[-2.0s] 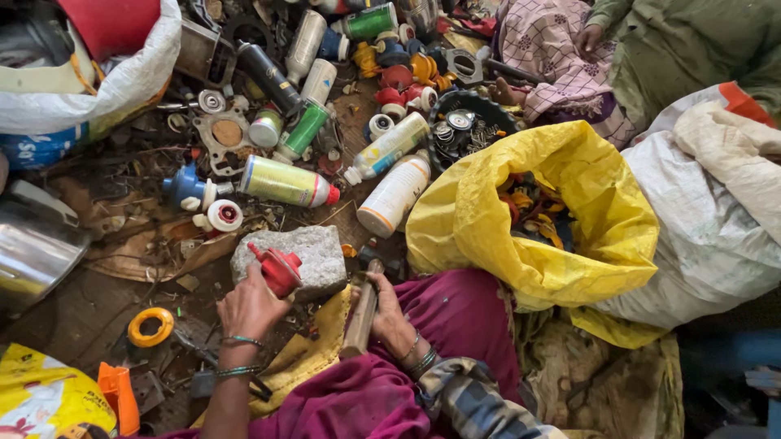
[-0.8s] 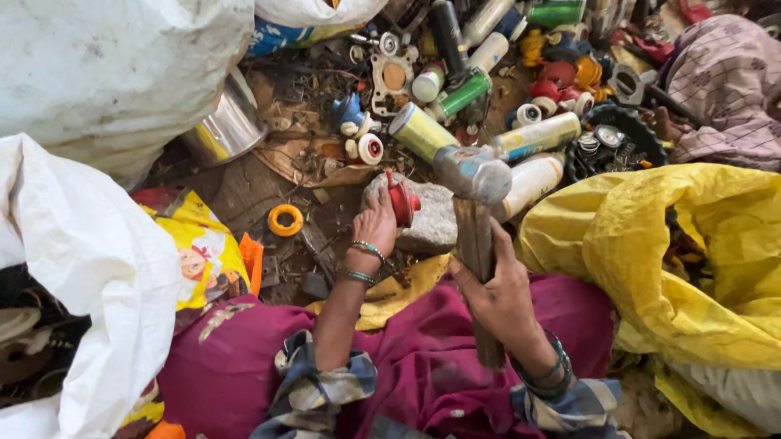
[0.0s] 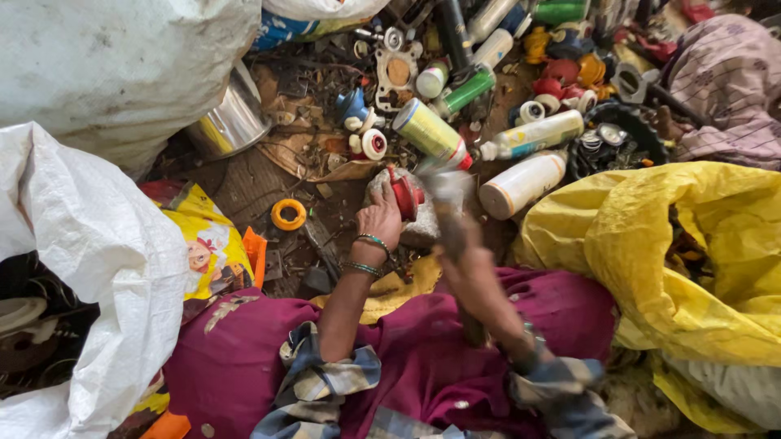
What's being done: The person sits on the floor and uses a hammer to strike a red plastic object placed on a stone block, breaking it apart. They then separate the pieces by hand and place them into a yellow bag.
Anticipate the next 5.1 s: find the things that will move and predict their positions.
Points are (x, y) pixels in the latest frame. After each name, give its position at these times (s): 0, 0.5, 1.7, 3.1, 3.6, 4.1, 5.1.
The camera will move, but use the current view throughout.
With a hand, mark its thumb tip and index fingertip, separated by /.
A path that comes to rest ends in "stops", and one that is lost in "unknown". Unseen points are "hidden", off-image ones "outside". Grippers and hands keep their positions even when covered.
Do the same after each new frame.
hammer with wooden handle: (455, 244) (517, 214) (576, 203) (453, 237) (499, 270) (454, 322) (433, 322)
red plastic regulator body with cream base: (404, 196) (404, 197) (406, 205) (400, 209) (402, 214) (399, 207) (406, 194)
round red regulator cap: (416, 195) (416, 197) (418, 204) (473, 270) (473, 270) (473, 270) (457, 268)
left hand: (396, 217)/(381, 181) (391, 214)/(381, 183) (398, 225)/(385, 187) (402, 234)/(386, 193) (400, 244)/(392, 189) (402, 233)/(390, 175) (422, 220)/(406, 184)
right hand: (436, 251)/(448, 219) (473, 242)/(490, 223) (493, 245)/(505, 225) (448, 247)/(457, 229) (497, 246)/(483, 251) (434, 300)/(432, 310) (468, 261)/(478, 259)

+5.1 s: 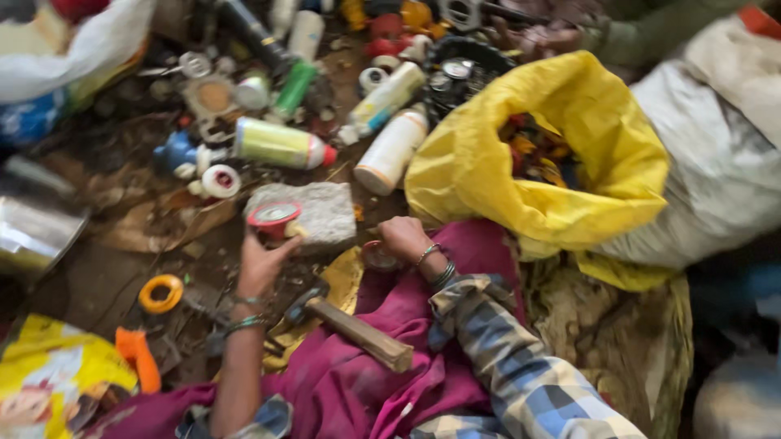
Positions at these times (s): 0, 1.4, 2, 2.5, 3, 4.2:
red plastic regulator body with cream base: (275, 219) (265, 225) (242, 233) (248, 226) (239, 221) (298, 246)
round red regulator cap: (379, 255) (552, 138) stops
black rubber diaphragm with metal disc: (273, 212) (261, 220) (234, 226) (240, 221) (235, 219) (300, 246)
left hand: (301, 239)/(272, 208) (271, 241)/(266, 224) (229, 236)/(252, 225) (244, 227)/(258, 220) (244, 243)/(250, 220) (261, 234)/(294, 225)
right hand: (380, 247)/(390, 240) (362, 222)/(362, 213) (347, 272)/(347, 267) (339, 225)/(376, 208) (206, 331)/(184, 322) (309, 251)/(300, 221)

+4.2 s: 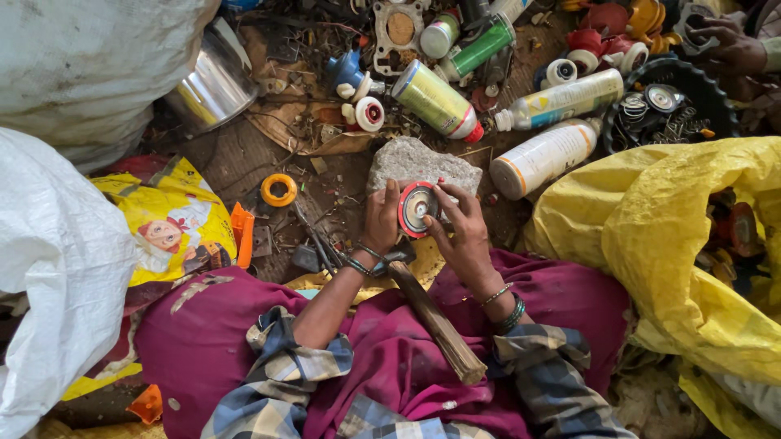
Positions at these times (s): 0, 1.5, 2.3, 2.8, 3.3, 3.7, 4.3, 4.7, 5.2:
red plastic regulator body with cream base: (419, 209) (421, 231) (419, 227) (415, 229) (415, 217) (406, 208) (405, 208) (407, 212) (412, 214)
black rubber diaphragm with metal disc: (420, 210) (422, 238) (422, 230) (416, 234) (418, 217) (408, 208) (407, 208) (409, 211) (414, 214)
left hand: (392, 181)/(419, 187) (393, 187)/(425, 207) (401, 179)/(420, 203) (405, 180)/(416, 206) (396, 172)/(408, 197) (373, 167)/(396, 194) (374, 171)/(392, 195) (384, 173)/(396, 200) (390, 174)/(400, 205)
right hand: (427, 219)/(436, 187) (438, 236)/(435, 231) (422, 231)/(432, 212) (422, 231)/(421, 219) (442, 220)/(436, 216) (431, 219)/(430, 211) (421, 229)/(416, 221) (419, 228)/(421, 220) (423, 239)/(421, 230)

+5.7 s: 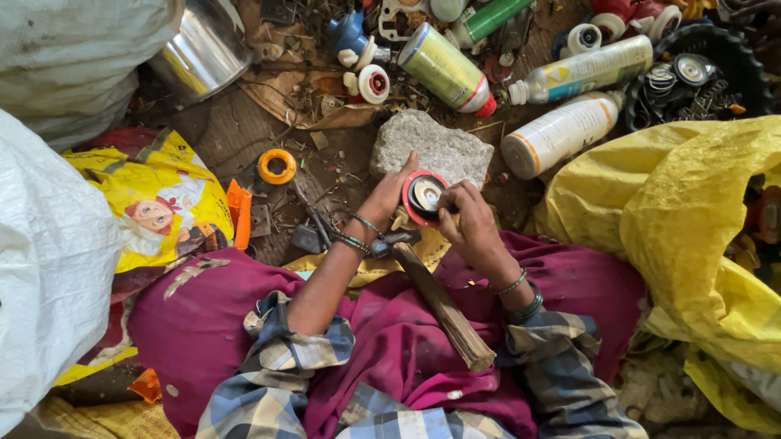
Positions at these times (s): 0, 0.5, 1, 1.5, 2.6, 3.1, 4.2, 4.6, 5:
red plastic regulator body with cream base: (425, 198) (428, 196) (400, 163) (413, 157) (409, 160) (429, 167) (433, 165) (462, 175) (460, 189)
black rubber diaphragm with metal disc: (426, 195) (429, 195) (464, 198) (507, 180) hidden hidden hidden hidden hidden
left hand: (412, 153)/(429, 188) (403, 141)/(412, 179) (366, 118)/(386, 153) (379, 125)/(399, 149) (370, 138)/(388, 132) (406, 154)/(422, 154) (415, 157)/(421, 136) (441, 172)/(436, 150) (445, 181)/(447, 173)
right hand: (441, 213)/(444, 203) (439, 229)/(440, 217) (490, 184)/(483, 180) (544, 172)/(524, 159) (497, 171)/(475, 164) (450, 184)/(454, 163) (438, 183)/(451, 152) (494, 172)/(479, 170) (487, 176)/(467, 184)

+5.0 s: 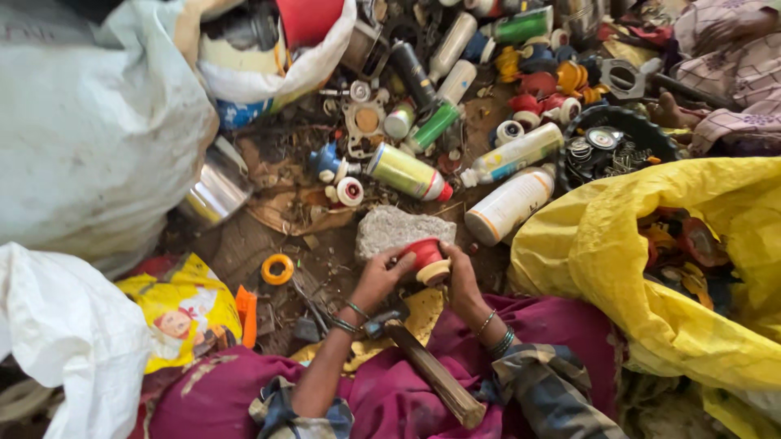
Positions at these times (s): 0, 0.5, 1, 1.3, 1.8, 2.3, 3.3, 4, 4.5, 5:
red plastic regulator body with cream base: (426, 260) (398, 269) (373, 283) (375, 283) (369, 287) (366, 294) (394, 291) (402, 286) stops
left hand: (410, 256)/(412, 249) (383, 261)/(389, 265) (352, 269)/(361, 272) (354, 272)/(367, 274) (345, 274)/(359, 277) (342, 277)/(356, 284) (376, 291)/(383, 292) (387, 292)/(381, 267) (385, 290)/(386, 281) (389, 288)/(395, 280)
right hand: (446, 244)/(432, 255) (415, 255)/(408, 267) (399, 274)/(399, 285) (399, 273)/(403, 291) (399, 282)/(401, 301) (397, 298)/(400, 302) (410, 294)/(391, 303) (407, 294)/(406, 277) (404, 291)/(408, 269) (408, 294)/(414, 263)

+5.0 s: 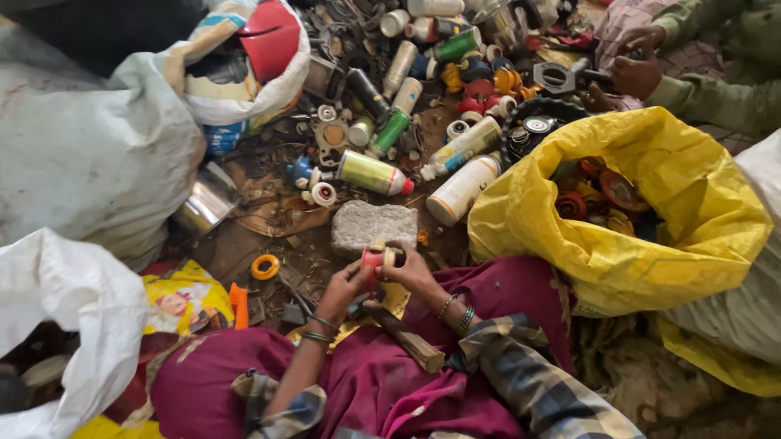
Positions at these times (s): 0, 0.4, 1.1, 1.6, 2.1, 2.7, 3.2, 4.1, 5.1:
red plastic regulator body with cream base: (377, 265) (383, 260) (367, 260) (371, 262) (365, 264) (372, 258) (386, 265) (375, 280) (362, 271)
left hand: (366, 266)/(375, 262) (373, 264)/(380, 259) (366, 274)/(368, 261) (367, 272)/(370, 261) (360, 275)/(365, 270) (347, 261)/(348, 247) (401, 297)/(382, 239) (400, 286)/(375, 242) (353, 259)/(344, 241)
right hand: (383, 269)/(388, 244) (384, 258)/(392, 240) (375, 262)/(385, 235) (374, 259)/(386, 238) (370, 261)/(380, 236) (380, 252)/(385, 242) (395, 250)/(379, 261) (379, 275)/(375, 268) (369, 284)/(373, 253)

